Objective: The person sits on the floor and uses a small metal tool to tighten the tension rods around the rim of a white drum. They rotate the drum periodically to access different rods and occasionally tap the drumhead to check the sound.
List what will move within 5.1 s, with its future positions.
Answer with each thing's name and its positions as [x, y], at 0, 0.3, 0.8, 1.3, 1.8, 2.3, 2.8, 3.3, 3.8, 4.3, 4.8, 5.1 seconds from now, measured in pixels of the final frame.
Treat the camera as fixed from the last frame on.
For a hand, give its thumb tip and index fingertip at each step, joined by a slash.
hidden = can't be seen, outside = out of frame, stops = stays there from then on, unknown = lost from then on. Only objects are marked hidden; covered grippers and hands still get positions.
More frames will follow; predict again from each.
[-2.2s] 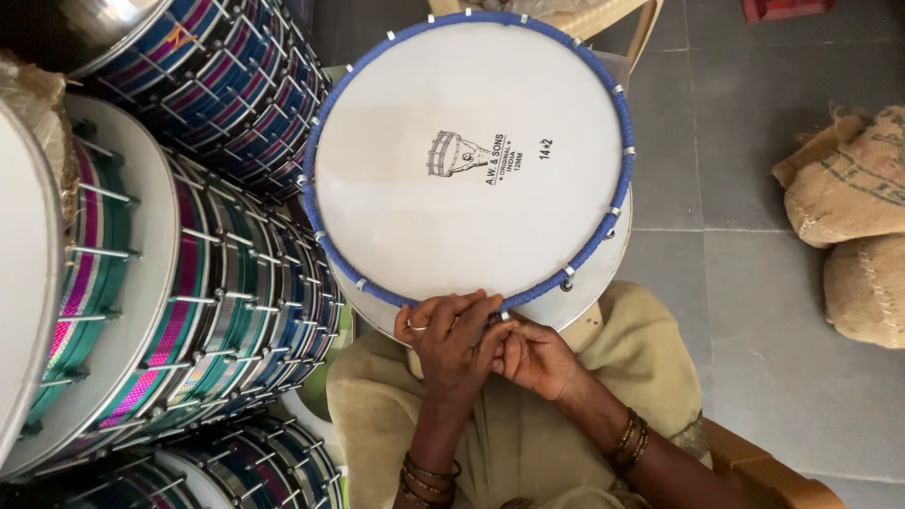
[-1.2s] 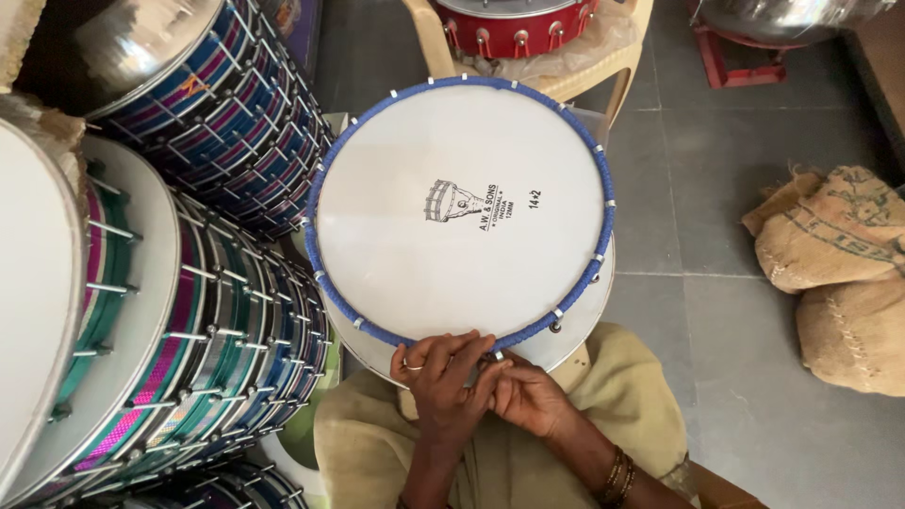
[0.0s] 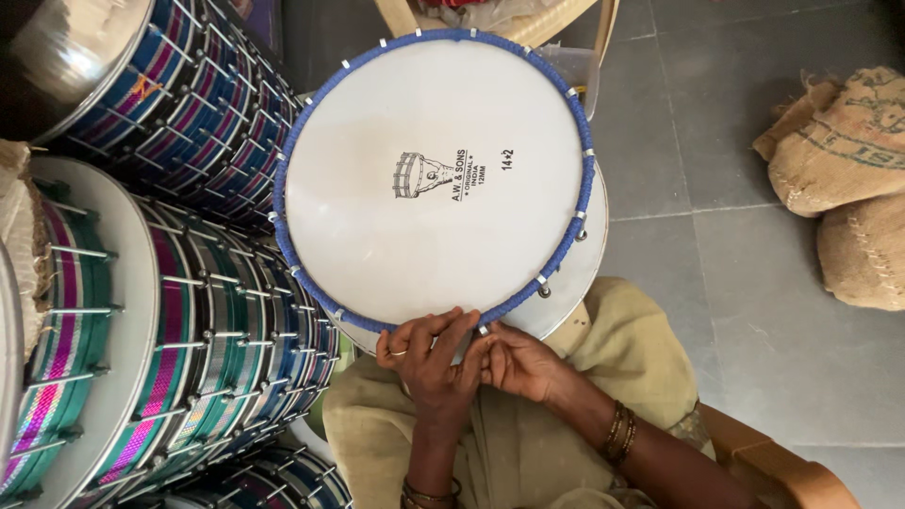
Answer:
white drum with blue rim: [433, 182] [435, 185] [433, 183] [436, 185] [417, 191] [420, 200] [415, 198] [421, 202] [428, 189] [436, 191] [434, 199] [432, 204]
left hand: [485, 337]/[473, 315] [489, 338]/[473, 316] [486, 339]/[472, 316] [479, 337]/[470, 317] [480, 335]/[458, 315] [481, 335]/[460, 319] [479, 331]/[459, 322] [319, 364]/[329, 345] [486, 337]/[463, 319] [483, 330]/[471, 319] [482, 343]/[469, 328] [483, 343]/[471, 331]
right hand: [494, 321]/[479, 330] [503, 323]/[484, 335] [502, 315]/[483, 338] [495, 325]/[477, 328] [525, 335]/[521, 329] [491, 330]/[490, 305] [489, 324]/[488, 306] [475, 329]/[484, 304] [524, 311]/[510, 314] [504, 327]/[491, 319] stops

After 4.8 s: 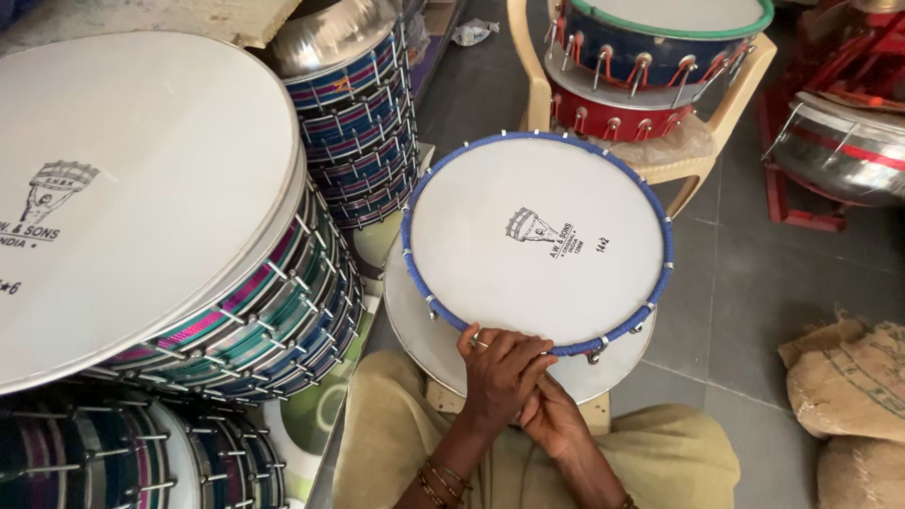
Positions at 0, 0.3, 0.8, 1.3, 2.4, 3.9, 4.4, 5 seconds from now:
right hand: [541, 369]/[529, 363] [541, 369]/[528, 362] [541, 372]/[530, 372] [523, 395]/[520, 394] [530, 379]/[522, 378] [538, 382]/[524, 382] [539, 370]/[523, 367] [540, 373]/[526, 369]

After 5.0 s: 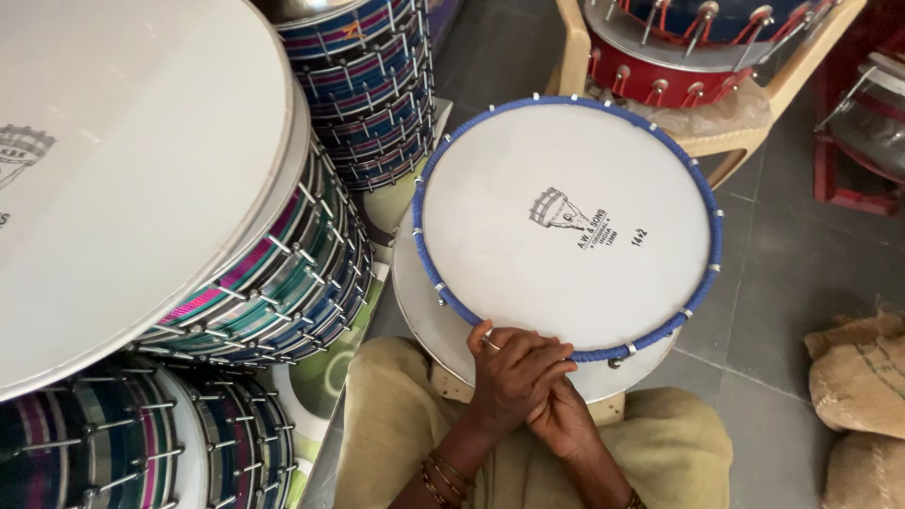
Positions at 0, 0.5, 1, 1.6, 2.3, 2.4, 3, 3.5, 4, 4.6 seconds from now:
white drum with blue rim: [567, 229] [562, 233] [561, 227] [554, 232] [546, 231] [553, 231] [555, 232] [539, 229] [543, 231] [548, 231]
left hand: [572, 367]/[567, 349] [567, 371]/[563, 352] [621, 376]/[619, 361] [597, 364]/[598, 343] [599, 366]/[596, 347] [601, 367]/[598, 349] [596, 365]/[584, 348] [532, 366]/[522, 346] [598, 365]/[586, 348] [600, 369]/[582, 354]
right hand: [552, 367]/[536, 361] [550, 367]/[542, 369] [613, 366]/[595, 355] [570, 378]/[566, 383] [574, 376]/[558, 366] [571, 374]/[557, 363] [576, 375]/[562, 379] [591, 375]/[568, 370] [567, 382]/[558, 378] [569, 377]/[555, 390]

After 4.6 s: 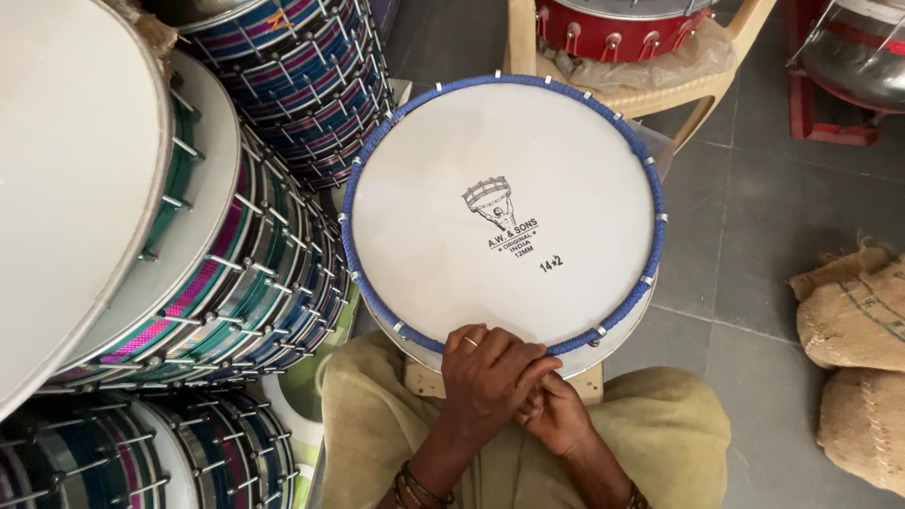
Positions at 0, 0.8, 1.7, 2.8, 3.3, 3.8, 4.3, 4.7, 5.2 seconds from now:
white drum with blue rim: [503, 218] [504, 220] [502, 221] [503, 229] [501, 230] [501, 231] [503, 230] [511, 227] [503, 239]
left hand: [557, 365]/[536, 350] [555, 366]/[535, 352] [551, 367]/[533, 354] [569, 371]/[545, 358] [554, 377]/[543, 360] [558, 376]/[543, 360] [569, 380]/[550, 357] [644, 353]/[631, 332] [551, 390]/[545, 376]
right hand: [544, 363]/[530, 378] [544, 361]/[533, 373] [542, 362]/[535, 379] [561, 370]/[552, 384] [563, 374]/[550, 390] [560, 372]/[551, 384] [613, 346]/[578, 357] [624, 347]/[596, 335] [544, 387]/[537, 387]

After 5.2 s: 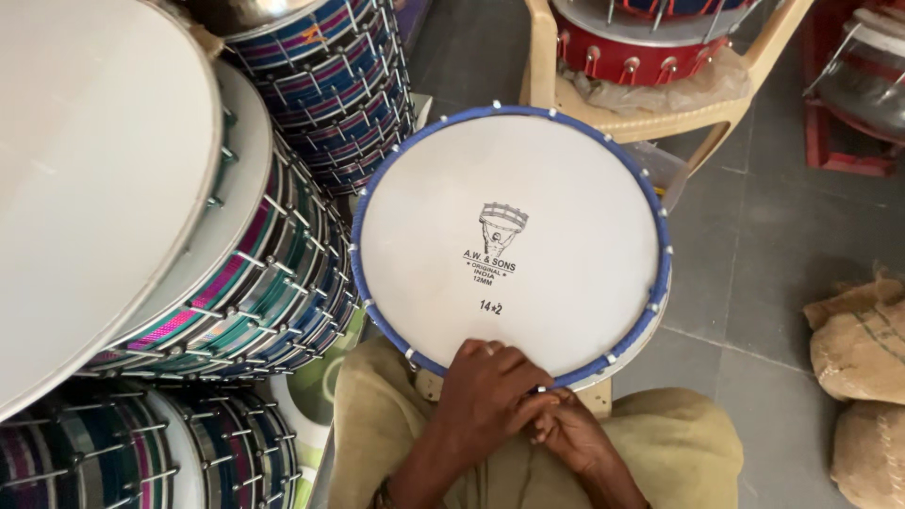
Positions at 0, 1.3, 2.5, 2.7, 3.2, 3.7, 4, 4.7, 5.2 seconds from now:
left hand: [552, 400]/[546, 386] [547, 399]/[541, 385] [544, 389]/[536, 378] [537, 381]/[530, 377] [549, 385]/[540, 366] [582, 407]/[571, 316] [576, 403]/[567, 318] [535, 396]/[550, 346] [546, 394]/[550, 339]
right hand: [545, 397]/[538, 397] [557, 401]/[543, 403] [609, 383]/[572, 401] [543, 397]/[532, 390] [546, 388]/[543, 389] [553, 402]/[545, 389] [558, 397]/[545, 388] [557, 404]/[549, 404] [547, 395]/[546, 399]

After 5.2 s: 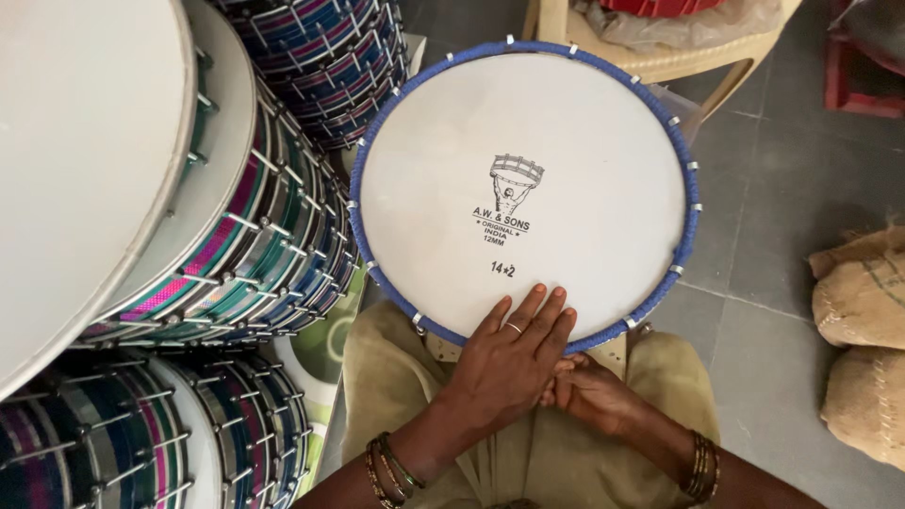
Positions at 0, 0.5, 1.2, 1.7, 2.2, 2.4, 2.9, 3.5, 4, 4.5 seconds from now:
white drum with blue rim: [523, 199] [522, 203] [505, 210] [522, 202] [517, 200] [517, 199] [516, 200] [518, 201] [517, 199] [508, 202]
left hand: [562, 368]/[566, 311] [571, 368]/[570, 322] [577, 367]/[562, 341] [596, 371]/[579, 350] [593, 365]/[577, 348] [594, 365]/[577, 348] [592, 365]/[578, 346] [592, 368]/[579, 348] [586, 365]/[582, 343] [581, 363]/[576, 343]
right hand: [559, 364]/[557, 369] [587, 357]/[580, 350] [571, 360]/[557, 360] [580, 363]/[563, 371] [576, 360]/[558, 359] [571, 356]/[561, 370] [576, 362]/[559, 368] [579, 360]/[566, 365] [574, 355]/[567, 380] [600, 333]/[589, 335]

